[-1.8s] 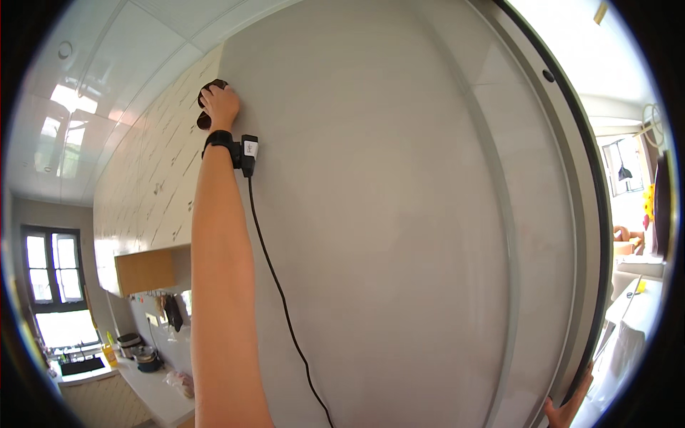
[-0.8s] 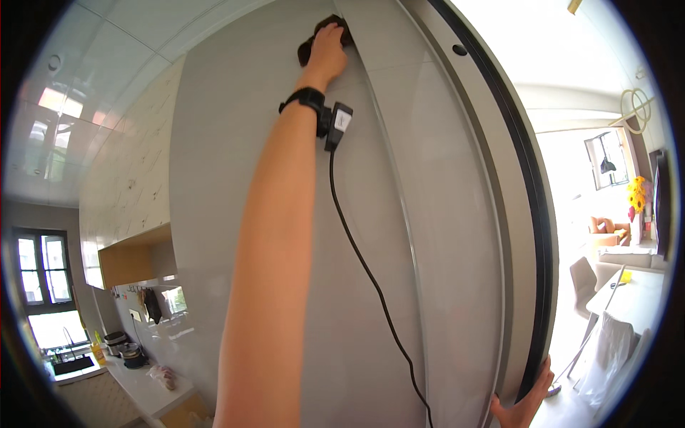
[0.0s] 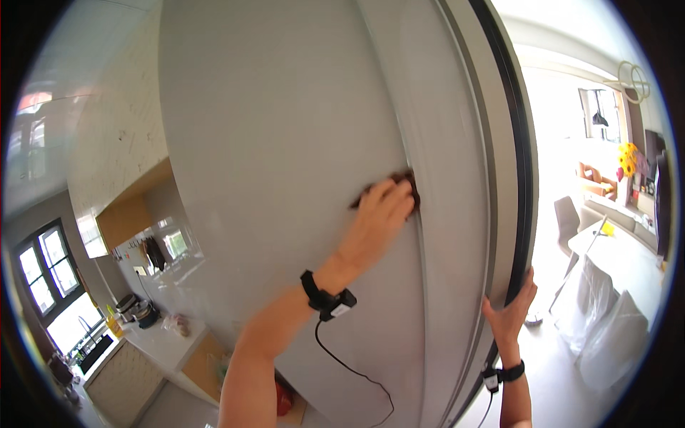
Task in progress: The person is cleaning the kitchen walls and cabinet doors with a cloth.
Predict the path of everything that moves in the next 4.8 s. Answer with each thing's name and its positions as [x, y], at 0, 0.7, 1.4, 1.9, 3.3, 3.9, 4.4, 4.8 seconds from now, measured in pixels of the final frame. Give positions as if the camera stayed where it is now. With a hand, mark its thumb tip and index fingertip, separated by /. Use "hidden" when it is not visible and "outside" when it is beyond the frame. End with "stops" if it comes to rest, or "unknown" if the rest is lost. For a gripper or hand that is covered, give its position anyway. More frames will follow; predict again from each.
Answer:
dark brown cleaning cloth: [390, 193] [405, 317] [344, 263] [186, 88] outside outside outside [365, 40]
left hand: [401, 211]/[405, 200] [393, 309]/[409, 298] [339, 287]/[344, 265] [190, 98]/[187, 88] outside outside outside [355, 44]/[363, 36]
right hand: [490, 300]/[532, 266] [463, 322]/[483, 284] [421, 309]/[416, 264] [527, 219]/[558, 190] [510, 251]/[553, 217] [498, 260]/[544, 215] [497, 252]/[544, 207] [498, 249]/[545, 202]

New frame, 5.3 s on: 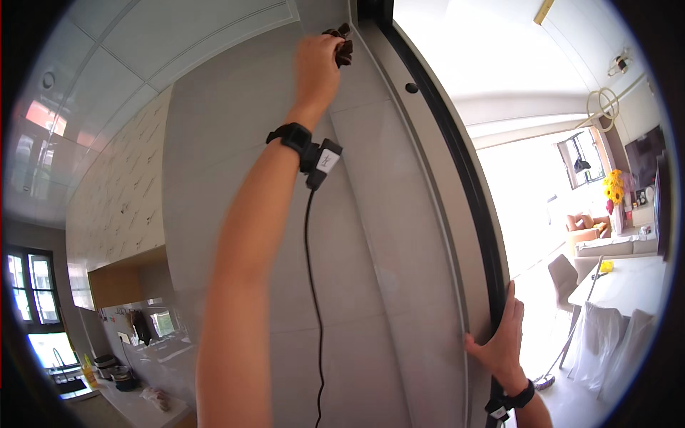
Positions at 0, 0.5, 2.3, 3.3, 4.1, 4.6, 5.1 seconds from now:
dark brown cleaning cloth: [337, 46] [312, 40] [421, 380] [349, 348] [304, 425] [182, 176] outside
left hand: [333, 55]/[344, 47] [322, 47]/[315, 44] [420, 388]/[432, 377] [324, 352]/[343, 343] outside/[312, 423] [175, 179]/[183, 164] outside
right hand: [473, 338]/[517, 283] [468, 350]/[514, 296] [479, 337]/[517, 278] [476, 320]/[519, 273] [486, 310]/[521, 268] [496, 309]/[526, 267] [513, 298]/[541, 262]

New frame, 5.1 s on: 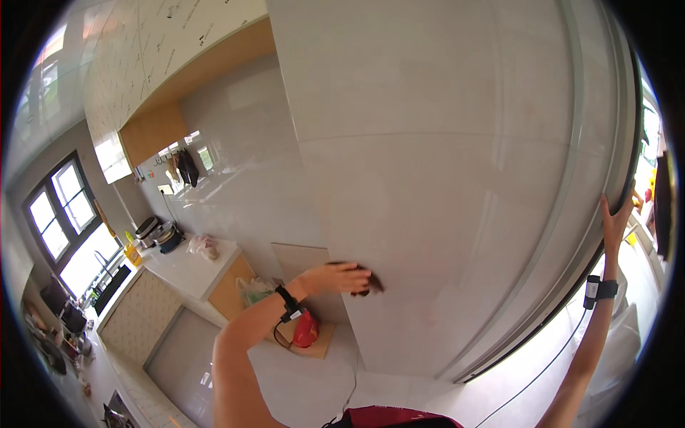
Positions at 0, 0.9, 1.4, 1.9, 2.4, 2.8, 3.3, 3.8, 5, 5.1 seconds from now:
dark brown cleaning cloth: [362, 280] outside [343, 93] outside outside outside outside outside outside outside
left hand: [349, 281]/[371, 285] outside [324, 106]/[336, 85] outside outside [246, 16]/outside outside outside outside outside
right hand: [606, 195]/[632, 183] [616, 211]/[638, 199] [608, 205]/[632, 192] [615, 213]/[635, 205] [609, 204]/[632, 194] [608, 205]/[631, 193] [609, 208]/[631, 199] [607, 214]/[631, 204] [603, 211]/[632, 189] [602, 212]/[632, 191]

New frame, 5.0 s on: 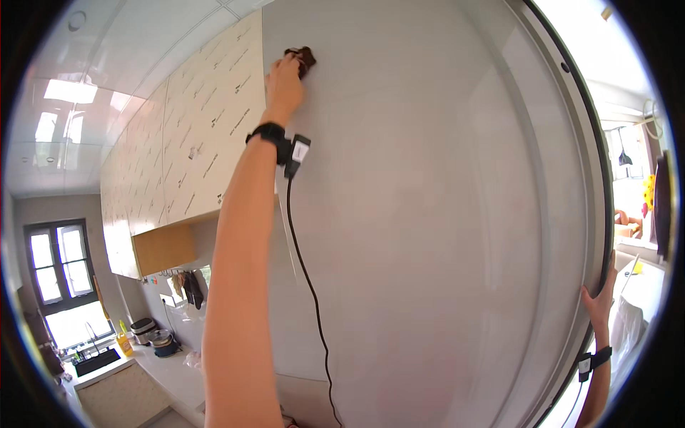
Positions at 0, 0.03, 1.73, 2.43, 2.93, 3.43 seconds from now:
dark brown cleaning cloth: [300, 62] [299, 58] hidden [362, 361] [437, 394] [437, 296]
left hand: [295, 73]/[300, 59] [294, 69]/[299, 56] [408, 180]/[428, 161] [347, 364]/[358, 357] [422, 401]/[437, 390] [417, 313]/[428, 295]
right hand: [588, 287]/[613, 251] [588, 289]/[613, 252] [593, 273]/[619, 241] [589, 267]/[614, 236] [596, 263]/[621, 231] [587, 270]/[613, 237]

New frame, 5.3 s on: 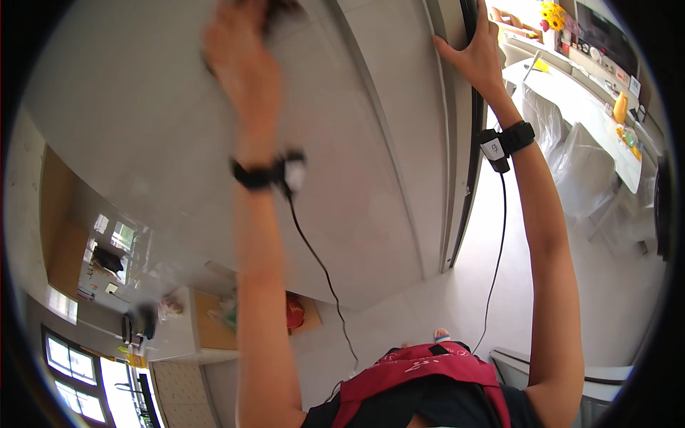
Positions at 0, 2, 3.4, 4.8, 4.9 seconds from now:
dark brown cleaning cloth: [268, 15] [298, 171] [316, 291] [276, 213] [263, 173]
left hand: [262, 40]/[263, 10] [295, 196]/[291, 177] [312, 294]/[321, 285] [263, 230]/[276, 214] [263, 198]/[273, 175]
right hand: [441, 43]/[485, 6] [459, 73]/[486, 30] [397, 307]/[384, 304] [411, 329]/[401, 324] [414, 327]/[404, 322]

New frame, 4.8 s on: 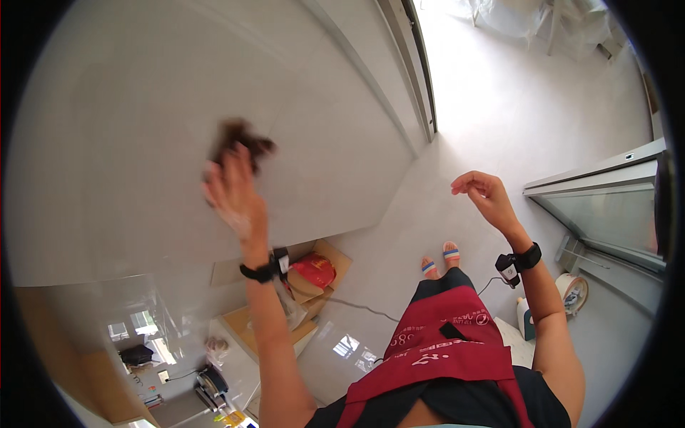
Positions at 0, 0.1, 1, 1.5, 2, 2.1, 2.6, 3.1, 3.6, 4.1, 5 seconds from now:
dark brown cleaning cloth: [240, 150] [195, 97] [318, 185] [365, 76] [349, 214] [337, 211] [384, 119] [348, 221] [368, 118] [383, 181] [386, 135]
left hand: [237, 181]/[240, 149] [212, 132]/[207, 89] [309, 202]/[322, 182] [371, 93]/[373, 75] [344, 226]/[352, 215] [329, 224]/[339, 212] [381, 131]/[388, 117] [344, 232]/[350, 222] [368, 136]/[372, 118] [380, 189]/[384, 181] [387, 149]/[391, 134]
right hand: [470, 188]/[457, 188] [472, 185]/[459, 184] [455, 208]/[444, 203] [463, 209]/[453, 204] [460, 234]/[451, 230] [459, 236]/[450, 232] [468, 227]/[460, 223] [460, 240]/[453, 236] [466, 233]/[460, 229] [466, 235]/[460, 231] [476, 238]/[471, 235]

